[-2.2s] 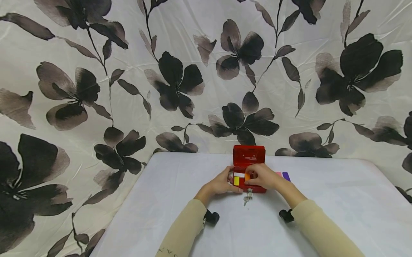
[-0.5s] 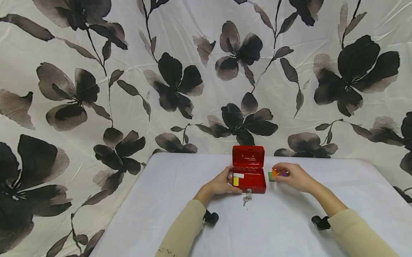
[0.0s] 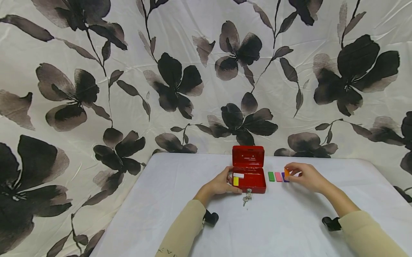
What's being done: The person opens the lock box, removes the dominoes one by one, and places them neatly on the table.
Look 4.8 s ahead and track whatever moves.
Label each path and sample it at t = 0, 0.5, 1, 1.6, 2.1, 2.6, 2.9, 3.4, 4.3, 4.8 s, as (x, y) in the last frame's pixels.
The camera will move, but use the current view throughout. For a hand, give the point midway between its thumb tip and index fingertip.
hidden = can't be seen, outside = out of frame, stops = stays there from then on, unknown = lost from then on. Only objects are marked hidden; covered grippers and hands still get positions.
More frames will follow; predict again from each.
orange domino: (286, 173) (294, 174) stops
right hand: (277, 172) (285, 174) (285, 176) (283, 176) (283, 176) (283, 177) (282, 177) (282, 177) (281, 175) (266, 175)

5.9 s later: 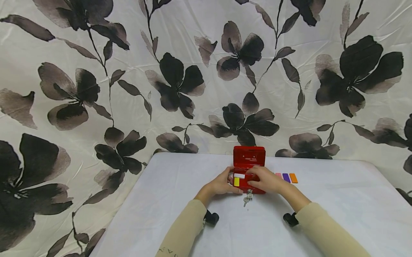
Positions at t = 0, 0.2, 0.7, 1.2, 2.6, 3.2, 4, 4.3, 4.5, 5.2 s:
white domino: (239, 176) (239, 176) (240, 177) (241, 177) (242, 178) (244, 178) (250, 174) (255, 174) (259, 173) (279, 174)
right hand: (240, 178) (237, 178) (236, 178) (232, 178) (233, 179) (236, 179) (242, 173) (247, 174) (251, 173) (269, 173)

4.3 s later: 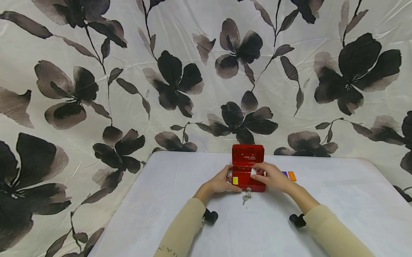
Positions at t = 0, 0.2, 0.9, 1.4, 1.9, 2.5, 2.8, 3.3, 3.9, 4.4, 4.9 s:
white domino: (254, 172) (258, 172) (277, 172) (294, 173) (301, 174) stops
right hand: (245, 172) (250, 171) (268, 172) (284, 172) (291, 174) (290, 176) (290, 176) (289, 176) (290, 175) (284, 173) (268, 173)

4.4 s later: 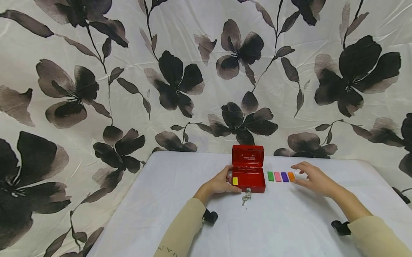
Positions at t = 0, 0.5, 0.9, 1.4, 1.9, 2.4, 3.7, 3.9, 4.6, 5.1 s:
yellow domino: (235, 181) (235, 181) (235, 181) (235, 181) (235, 181) (235, 181) (236, 178) (237, 178) (238, 177) (245, 175)
right hand: (284, 174) (268, 174) (254, 175) (243, 177) (235, 176) (230, 178) (229, 179) (230, 178) (230, 177) (236, 175)

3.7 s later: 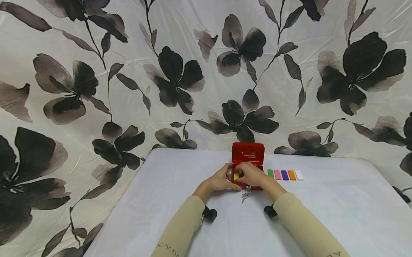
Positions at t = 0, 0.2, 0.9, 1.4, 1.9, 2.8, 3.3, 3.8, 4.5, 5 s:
yellow domino: (236, 176) (237, 176) (238, 175) (245, 173) (258, 171) (292, 172) (305, 174) stops
right hand: (228, 177) (229, 176) (230, 175) (236, 173) (249, 171) (282, 172) (295, 174) stops

